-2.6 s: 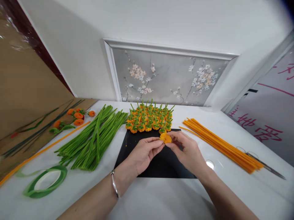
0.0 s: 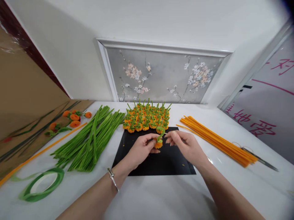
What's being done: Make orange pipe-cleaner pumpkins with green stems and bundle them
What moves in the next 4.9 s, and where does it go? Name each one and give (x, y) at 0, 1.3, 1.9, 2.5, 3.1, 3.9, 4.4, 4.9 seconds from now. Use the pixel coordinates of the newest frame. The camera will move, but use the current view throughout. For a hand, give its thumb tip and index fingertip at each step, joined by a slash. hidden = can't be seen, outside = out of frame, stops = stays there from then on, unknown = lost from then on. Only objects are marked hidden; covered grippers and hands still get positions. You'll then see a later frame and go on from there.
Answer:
left hand: (161, 140)/(165, 139) (165, 151)/(165, 140) (159, 143)/(167, 136) (162, 142)/(164, 146) (160, 143)/(160, 149) (158, 143)/(165, 141) (163, 142)/(162, 141) (159, 142)/(162, 135)
right hand: (169, 135)/(165, 139) (161, 143)/(164, 142) (159, 142)/(164, 142) (159, 142)/(164, 146) (164, 146)/(163, 148) (162, 140)/(165, 148) (166, 139)/(164, 141) (163, 146)/(162, 150)

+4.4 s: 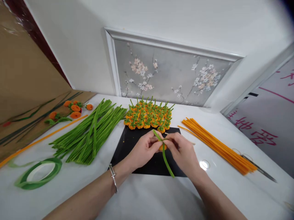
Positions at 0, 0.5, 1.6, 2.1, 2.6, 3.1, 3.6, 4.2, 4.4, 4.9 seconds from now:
orange pipe-cleaner pumpkin with green stem: (163, 146) (162, 140) (163, 141) (161, 148) (161, 147) (162, 147) (164, 150) (163, 149) (163, 148) (160, 143)
left hand: (165, 142)/(164, 141) (161, 142)/(165, 134) (162, 140)/(161, 143) (162, 142)/(162, 147) (161, 143)/(161, 148) (161, 143)/(164, 147) (161, 144)/(163, 151) (164, 139)/(164, 144) (165, 146)/(165, 141) (161, 141)/(164, 140)
right hand: (169, 139)/(166, 141) (164, 146)/(163, 150) (162, 141)/(163, 145) (164, 144)/(164, 147) (167, 141)/(168, 147) (166, 145)/(165, 152) (168, 142)/(167, 147) (167, 144)/(168, 150) (169, 141)/(167, 146) (163, 144)/(166, 156)

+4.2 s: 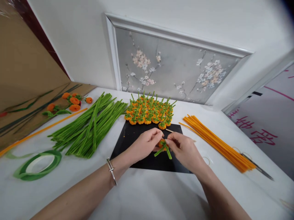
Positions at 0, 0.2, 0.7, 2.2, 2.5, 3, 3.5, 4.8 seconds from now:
orange pipe-cleaner pumpkin with green stem: (164, 145) (164, 144) (160, 138) (164, 139) (164, 140) (163, 142) (161, 144) (164, 143)
left hand: (165, 135)/(165, 140) (166, 142)/(165, 137) (162, 137)/(165, 136) (164, 140)/(166, 141) (164, 140)/(167, 143) (166, 138)/(163, 141) (165, 136)/(162, 139) (167, 139)/(166, 139)
right hand: (168, 140)/(169, 146) (170, 137)/(168, 142) (164, 140)/(167, 151) (165, 140)/(167, 143) (165, 138)/(167, 144) (163, 141)/(163, 141) (167, 141)/(162, 144) (169, 141)/(168, 145)

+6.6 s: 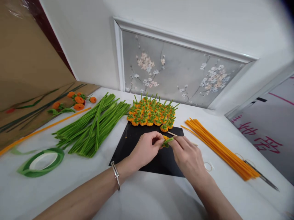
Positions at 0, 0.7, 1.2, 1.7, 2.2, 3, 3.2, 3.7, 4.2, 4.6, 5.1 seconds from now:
orange pipe-cleaner pumpkin with green stem: (165, 141) (166, 138) (167, 143) (167, 145) (166, 154) (166, 156) (166, 156) (167, 152) (169, 140) (170, 143) (170, 136)
left hand: (164, 141)/(164, 144) (163, 137)/(165, 142) (168, 142)/(168, 147) (169, 139)/(165, 144) (170, 149)/(168, 151) (171, 152)/(167, 154) (170, 151)/(167, 154) (171, 147)/(167, 151) (165, 140)/(167, 144) (172, 141)/(168, 144) (170, 135)/(166, 138)
right hand: (173, 142)/(169, 144) (168, 139)/(166, 144) (169, 141)/(170, 144) (173, 139)/(171, 144) (175, 148)/(166, 153) (173, 152)/(169, 159) (172, 150)/(171, 156) (173, 149)/(167, 152) (175, 142)/(173, 145) (177, 142)/(173, 148) (175, 140)/(177, 136)

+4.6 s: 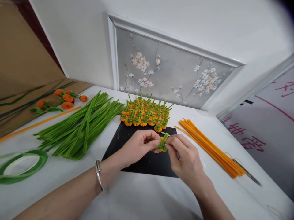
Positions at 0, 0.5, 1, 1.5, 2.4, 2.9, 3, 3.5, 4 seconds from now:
orange pipe-cleaner pumpkin with green stem: (162, 145) (163, 138) (161, 137) (159, 139) (160, 142) (159, 146) (159, 146) (159, 139) (160, 144)
left hand: (164, 142)/(160, 146) (162, 137)/(158, 139) (163, 143)/(162, 135) (163, 144)/(164, 138) (159, 145)/(165, 138) (158, 150)/(163, 147) (158, 150)/(164, 146) (160, 140)/(166, 137) (159, 145)/(166, 142)
right hand: (170, 144)/(165, 149) (167, 142)/(169, 137) (165, 148)/(165, 140) (170, 144)/(168, 134) (171, 141)/(171, 136) (163, 146)/(161, 144) (162, 145)/(161, 143) (169, 139)/(167, 136) (166, 144)/(163, 146)

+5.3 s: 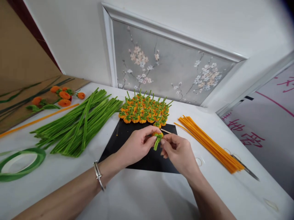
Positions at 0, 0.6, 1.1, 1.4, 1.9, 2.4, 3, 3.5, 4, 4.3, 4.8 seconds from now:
orange pipe-cleaner pumpkin with green stem: (158, 136) (157, 137) (156, 135) (158, 129) (156, 132) (155, 130) (159, 138) (159, 135) stops
left hand: (158, 138)/(162, 135) (159, 134)/(161, 134) (151, 138)/(161, 132) (151, 134)/(156, 119) (159, 138)/(161, 139) (158, 137)/(160, 139) (162, 144)/(163, 148) (163, 138)/(162, 134) (162, 140)/(163, 138) (161, 140)/(162, 138) (160, 142)/(162, 139)
right hand: (161, 140)/(160, 144) (167, 138)/(163, 137) (162, 138)/(161, 147) (155, 140)/(157, 144) (158, 142)/(154, 143) (157, 143)/(155, 148) (166, 142)/(160, 141) (166, 140)/(162, 139) (166, 139)/(165, 136) (165, 138)/(166, 134) (163, 139)/(164, 136)

